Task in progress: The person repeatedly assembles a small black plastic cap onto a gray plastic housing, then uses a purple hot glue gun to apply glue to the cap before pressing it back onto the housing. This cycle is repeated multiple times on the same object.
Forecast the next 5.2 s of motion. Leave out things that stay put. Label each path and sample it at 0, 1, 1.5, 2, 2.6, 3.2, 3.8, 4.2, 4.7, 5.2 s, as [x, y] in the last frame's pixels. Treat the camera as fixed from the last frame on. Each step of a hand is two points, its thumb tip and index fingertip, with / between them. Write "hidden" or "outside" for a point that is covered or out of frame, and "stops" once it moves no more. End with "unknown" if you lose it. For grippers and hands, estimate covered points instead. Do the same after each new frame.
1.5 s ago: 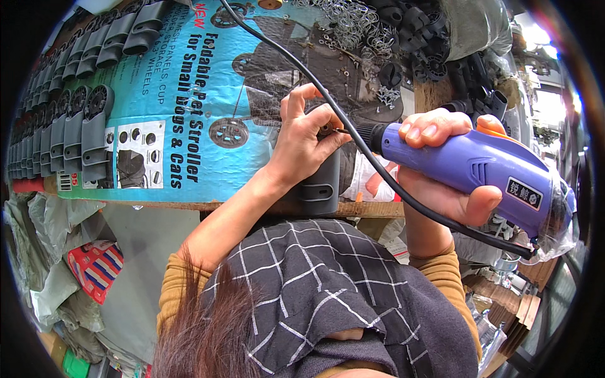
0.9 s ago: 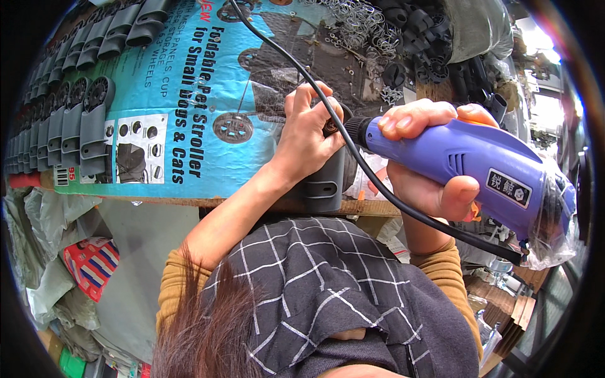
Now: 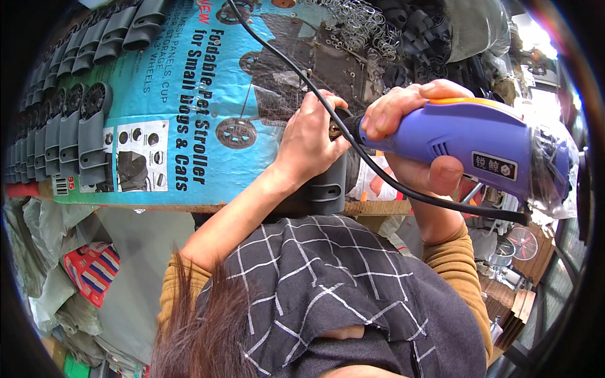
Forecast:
purple electric screwdriver: [463, 146] [431, 119] stops
gray plastic housing with cap: [328, 174] [317, 147] [507, 87] hidden hidden hidden hidden hidden hidden hidden
gray plastic housing: [93, 132] [93, 132] [95, 121] [192, 141] [319, 148] [320, 151] [322, 153] stops
black plastic cap: hidden hidden hidden hidden hidden hidden hidden [422, 44] [374, 84] [374, 116]
metal coil spring: hidden hidden hidden [374, 54] [347, 61] [354, 109] [338, 114] stops
left hand: [348, 134]/[341, 105] [316, 110]/[302, 83] [125, 114]/[101, 95] [197, 144]/[171, 108] [317, 55]/[309, 48] [326, 144]/[308, 86] [332, 93]/[326, 76] [316, 64]/[307, 58] [377, 106]/[365, 62] [325, 152]/[308, 94]
right hand: [456, 177]/[414, 74] [333, 167]/[342, 131] [472, 79]/[464, 76] [370, 53]/[377, 51] [341, 68]/[348, 52] [344, 116]/[348, 100] [377, 70]/[383, 61] [406, 47]/[414, 44] [379, 106]/[388, 80] [375, 136]/[383, 114]

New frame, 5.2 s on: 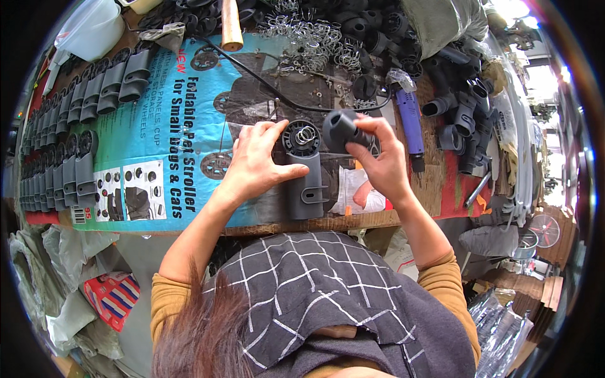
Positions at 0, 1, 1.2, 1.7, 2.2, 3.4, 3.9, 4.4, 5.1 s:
gray plastic housing: [304, 172] [305, 181] [304, 182] [312, 196] [325, 197] [300, 188] [297, 187] [297, 192] [305, 182]
black plastic cap: [344, 130] [303, 140] [299, 139] [316, 162] [329, 176] hidden hidden hidden hidden
left hand: [303, 172]/[281, 121] [295, 159]/[282, 142] [294, 160]/[281, 137] [323, 147]/[309, 148] [346, 216]/[322, 165] [309, 162]/[298, 131] [313, 164]/[302, 133] [311, 160]/[292, 127] [323, 154]/[301, 125]
right hand: [349, 150]/[353, 127] [308, 154]/[301, 133] [305, 152]/[301, 128] [318, 173]/[329, 140] [326, 212]/[330, 178] [307, 144]/[302, 146] [303, 71]/[305, 68] [299, 150]/[301, 146] [334, 89]/[339, 87]

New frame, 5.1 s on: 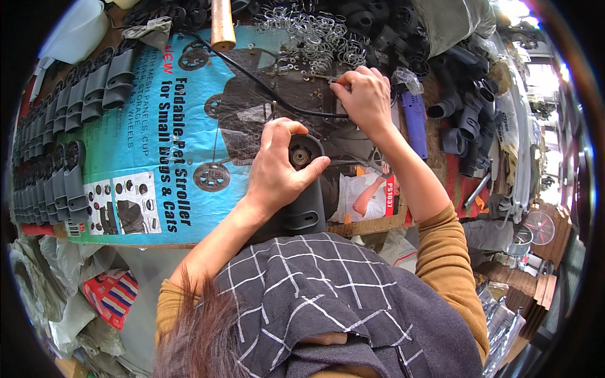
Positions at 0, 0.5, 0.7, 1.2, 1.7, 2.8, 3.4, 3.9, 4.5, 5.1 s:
purple electric screwdriver: [414, 123] [414, 123] [414, 123] [447, 127] [455, 178] [387, 218] [354, 192] [457, 123] [430, 117] [430, 117]
gray plastic housing: [304, 192] [306, 196] [306, 195] [305, 196] [306, 198] [307, 201] [306, 201] [301, 196] [433, 92] hidden
gray plastic housing: [119, 76] [119, 76] [119, 76] [119, 76] [119, 76] [119, 76] [119, 76] [119, 76] [119, 76] [130, 83]
small silver screw: [332, 82] [317, 152] [313, 153] [316, 153] [321, 154] hidden hidden hidden hidden hidden
left hand: [323, 161]/[301, 130] [318, 160]/[311, 147] [316, 158]/[311, 151] [317, 158]/[311, 154] [320, 160]/[313, 154] [315, 161]/[312, 147] [311, 156]/[312, 131] [315, 155]/[308, 132] [271, 42]/[252, 31] [142, 86]/[113, 74]
right hand: [336, 87]/[341, 86] [319, 155]/[318, 152] [356, 134]/[360, 127] [423, 127]/[445, 107] [506, 224]/[476, 117] [439, 282]/[417, 125] [405, 280]/[382, 129] [441, 106]/[454, 101] [436, 103]/[425, 102] [327, 57]/[329, 53]

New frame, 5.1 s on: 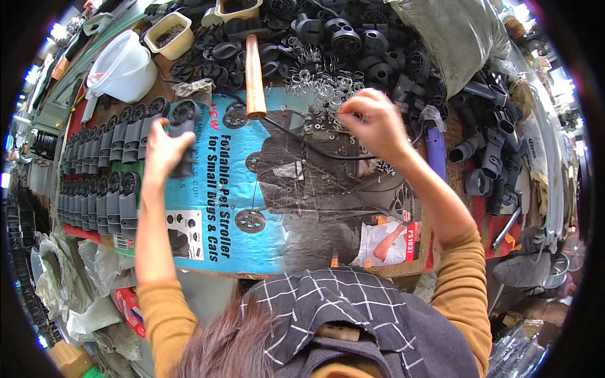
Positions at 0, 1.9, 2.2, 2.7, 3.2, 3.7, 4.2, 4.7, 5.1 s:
gray plastic housing: [181, 132] [328, 215] [332, 214] [342, 227] [335, 228] [336, 231] [336, 231] [334, 235] [337, 239]
black plastic cap: hidden hidden hidden hidden [386, 72] [368, 137] [373, 208] [339, 192] [340, 201]
metal coil spring: hidden hidden [358, 182] [335, 189] [337, 197] [337, 197] [337, 197] hidden hidden
left hand: [192, 137]/[166, 121] [305, 205]/[308, 211] [336, 207]/[299, 167] [340, 217]/[326, 168] [335, 228]/[325, 177] [358, 193]/[335, 135] [334, 224]/[320, 170] [332, 216]/[321, 179] [334, 217]/[325, 191]
right hand: [348, 115]/[350, 111] [337, 131]/[339, 123] [361, 181]/[364, 167] [340, 191]/[336, 181] [384, 79]/[386, 68] [391, 122]/[379, 138] [377, 213]/[386, 195] [344, 206]/[340, 185] [346, 215]/[341, 192]

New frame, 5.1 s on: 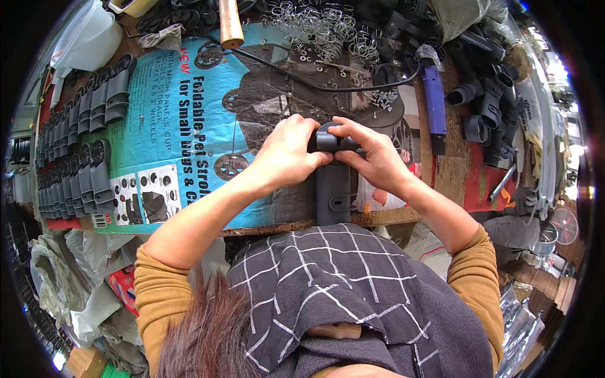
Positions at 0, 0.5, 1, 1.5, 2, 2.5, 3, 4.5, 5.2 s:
purple electric screwdriver: [434, 101] [434, 101] [434, 101] [434, 101] [434, 101] [434, 101] [434, 101] [434, 101] [451, 95]
gray plastic housing: [333, 181] [341, 197] [339, 186] [310, 170] [313, 185] [311, 186] [310, 188] [325, 183] [324, 185]
black plastic cap: [333, 140] [357, 161] [341, 161] hidden hidden hidden hidden hidden hidden
small silver screw: hidden hidden hidden hidden hidden hidden hidden [364, 119] [339, 143]
left hand: [327, 158]/[315, 129] [364, 149]/[340, 150] [359, 203]/[321, 158] [327, 159]/[299, 116] [326, 157]/[312, 123] [327, 161]/[316, 128] [328, 161]/[318, 127] [339, 149]/[326, 122] [336, 148]/[334, 139]
right hand: [340, 155]/[333, 129] [357, 170]/[363, 145] [336, 206]/[337, 169] [315, 170]/[318, 147] [323, 136]/[315, 136] [335, 72]/[337, 69] [329, 61]/[330, 58] [362, 126]/[369, 123] [436, 106]/[453, 94]

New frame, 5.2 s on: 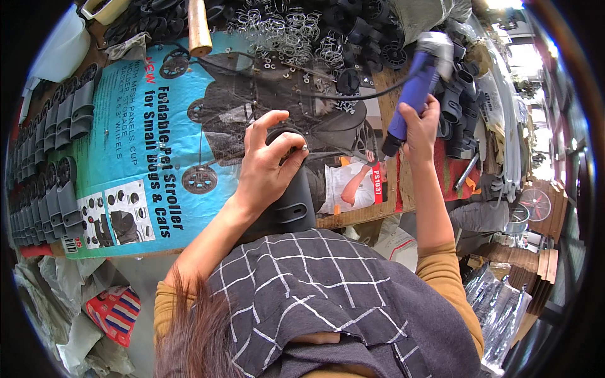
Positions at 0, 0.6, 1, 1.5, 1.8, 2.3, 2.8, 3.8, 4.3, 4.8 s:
purple electric screwdriver: [413, 94] [437, 148] [439, 151] [410, 170] [396, 189] [398, 175] [420, 136] [405, 113] stops
gray plastic housing: [294, 191] [293, 191] [294, 192] [294, 192] [295, 192] [294, 192] [291, 194] [455, 49] hidden hidden
left hand: [302, 154]/[300, 144] [303, 153]/[304, 144] [304, 153]/[304, 144] [302, 160]/[295, 145] [299, 160]/[294, 148] [306, 156]/[295, 126] [298, 150]/[292, 125] [224, 109]/[212, 94] [224, 123]/[219, 115] [287, 81]/[284, 80]
right hand: [398, 106]/[414, 94] [484, 174]/[447, 93] [474, 177]/[445, 93] [436, 231]/[420, 105] [399, 259]/[405, 122] [380, 245]/[370, 114] [420, 162]/[402, 76] [478, 58]/[468, 57] [320, 95]/[324, 92] [300, 98]/[304, 94]

